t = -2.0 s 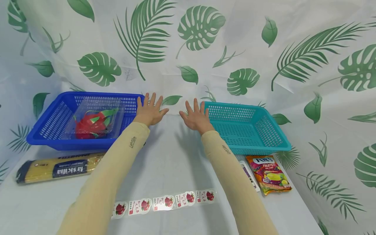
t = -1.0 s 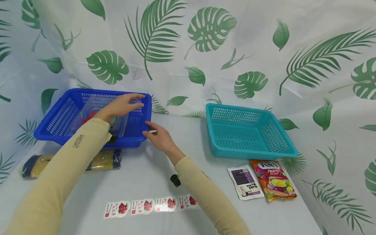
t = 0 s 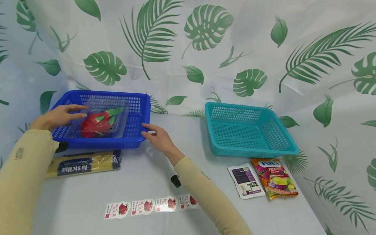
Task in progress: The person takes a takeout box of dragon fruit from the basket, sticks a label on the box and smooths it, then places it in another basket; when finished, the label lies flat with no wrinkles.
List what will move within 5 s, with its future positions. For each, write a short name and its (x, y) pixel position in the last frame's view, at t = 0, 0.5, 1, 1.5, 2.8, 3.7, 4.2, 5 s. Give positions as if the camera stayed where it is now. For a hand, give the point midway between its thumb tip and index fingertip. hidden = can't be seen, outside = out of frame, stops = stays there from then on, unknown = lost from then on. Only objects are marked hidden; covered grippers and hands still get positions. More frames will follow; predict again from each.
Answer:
clear plastic box of dragon fruit: (100, 120) (106, 121) (116, 121) (117, 120) (117, 121) (117, 121) (116, 116) (128, 104)
left hand: (95, 112) (101, 115) (110, 115) (112, 115) (111, 115) (111, 115) (109, 107) (122, 93)
right hand: (149, 128) (149, 128) (149, 128) (149, 128) (149, 128) (149, 128) (149, 128) (162, 109)

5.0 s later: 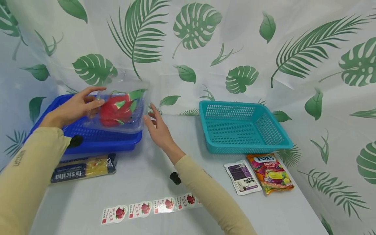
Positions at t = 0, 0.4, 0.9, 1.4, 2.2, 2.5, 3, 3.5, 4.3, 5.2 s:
clear plastic box of dragon fruit: (119, 106) (127, 103) (135, 103) (143, 107) (156, 113) (159, 114) (162, 117) (165, 120) (172, 126) (172, 136)
left hand: (113, 95) (122, 93) (129, 92) (135, 98) (149, 105) (153, 107) (157, 109) (161, 113) (167, 119) (168, 127)
right hand: (155, 109) (154, 103) (162, 101) (170, 103) (182, 107) (184, 108) (188, 111) (191, 114) (196, 120) (195, 128)

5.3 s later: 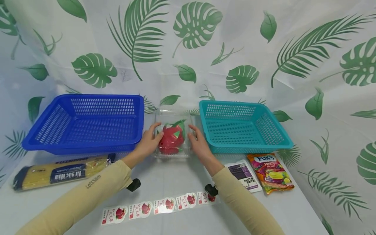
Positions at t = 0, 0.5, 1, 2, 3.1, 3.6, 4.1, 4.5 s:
left hand: (168, 127) (169, 127) (167, 133) (166, 132) (167, 133) (167, 133) (167, 133) (165, 138)
right hand: (195, 129) (196, 130) (198, 134) (199, 134) (199, 135) (198, 134) (198, 133) (202, 139)

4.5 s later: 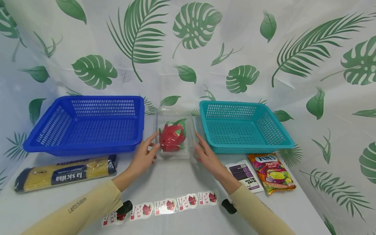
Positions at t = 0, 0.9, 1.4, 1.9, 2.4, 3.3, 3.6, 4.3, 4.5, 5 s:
left hand: (165, 139) (194, 198) (205, 200) stops
right hand: (202, 139) (224, 193) (223, 197) (222, 197) (222, 197) (220, 193) (220, 196) (221, 195) (222, 194) (223, 187)

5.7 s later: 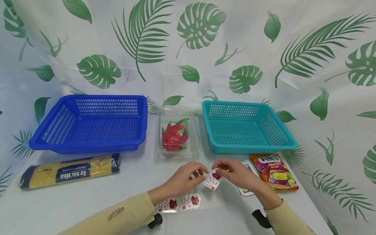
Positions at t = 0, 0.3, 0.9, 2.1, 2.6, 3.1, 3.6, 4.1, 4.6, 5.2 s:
dragon fruit sticker label: (213, 180) (212, 176) (209, 170) (192, 137) (184, 127) (181, 125) stops
left hand: (213, 176) (215, 172) (214, 167) (197, 135) (188, 125) (185, 122) (185, 122) (185, 124) stops
right hand: (221, 170) (218, 164) (215, 159) (200, 134) (192, 125) (190, 122) (190, 123) (190, 124) (190, 124) (188, 126)

